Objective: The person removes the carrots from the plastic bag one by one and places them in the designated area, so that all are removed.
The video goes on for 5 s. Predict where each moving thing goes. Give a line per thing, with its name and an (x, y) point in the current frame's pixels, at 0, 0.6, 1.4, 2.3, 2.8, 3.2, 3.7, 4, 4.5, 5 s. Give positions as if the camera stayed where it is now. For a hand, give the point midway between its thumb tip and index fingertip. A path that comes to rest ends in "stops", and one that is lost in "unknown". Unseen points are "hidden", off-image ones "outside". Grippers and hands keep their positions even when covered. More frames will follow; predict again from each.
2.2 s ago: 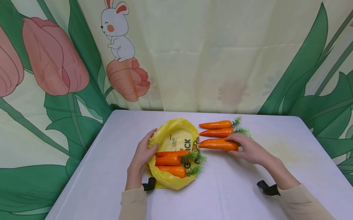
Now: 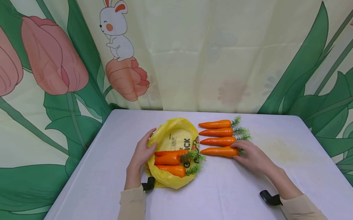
orange toy carrot: (174, 153) (174, 153) (174, 153) (174, 153) (175, 153) (175, 152) (176, 150) (176, 148) (177, 147) (178, 145)
right hand: (235, 153) (232, 149) (202, 142) (182, 147) (182, 153) (183, 155) (183, 153) (184, 151) (183, 149) (185, 147)

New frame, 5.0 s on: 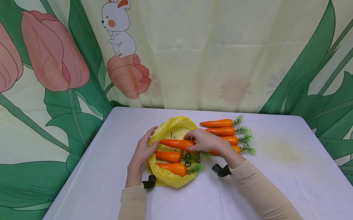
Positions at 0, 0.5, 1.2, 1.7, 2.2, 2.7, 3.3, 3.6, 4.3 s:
orange toy carrot: (179, 144) (184, 143) (195, 139) (207, 135) (221, 132) (233, 130) (247, 126) (252, 126) (260, 125)
right hand: (187, 146) (192, 144) (203, 140) (216, 137) (232, 133) (244, 131) (257, 128) (261, 127) (270, 126)

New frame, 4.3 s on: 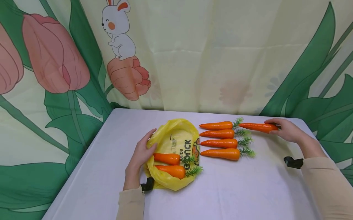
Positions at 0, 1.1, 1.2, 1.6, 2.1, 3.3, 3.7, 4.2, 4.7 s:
right hand: (270, 128) (271, 131) (271, 132) (272, 130) (273, 129) (244, 133) (221, 136) (195, 142) (180, 146)

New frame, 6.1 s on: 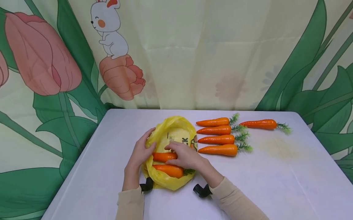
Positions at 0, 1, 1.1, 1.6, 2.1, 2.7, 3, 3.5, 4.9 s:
orange toy carrot: (164, 157) (166, 156) (166, 156) (170, 152) (177, 149) (191, 144) (199, 143) (216, 140) (261, 131)
right hand: (167, 157) (172, 156) (173, 156) (178, 152) (184, 148) (199, 144) (207, 143) (226, 140) (270, 131)

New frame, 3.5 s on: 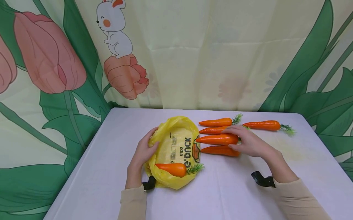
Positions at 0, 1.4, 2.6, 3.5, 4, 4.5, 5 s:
orange toy carrot: (219, 140) (264, 131) (267, 137) stops
right hand: (228, 140) (273, 132) (276, 137) (276, 137) (278, 134) (270, 129) (250, 129)

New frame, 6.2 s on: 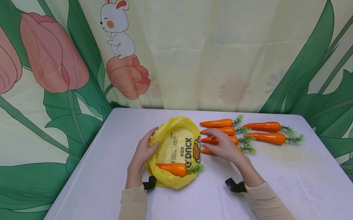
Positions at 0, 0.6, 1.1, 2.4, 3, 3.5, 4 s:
right hand: (204, 140) (191, 148) (184, 153) (173, 169) (174, 172) (175, 171) (179, 168)

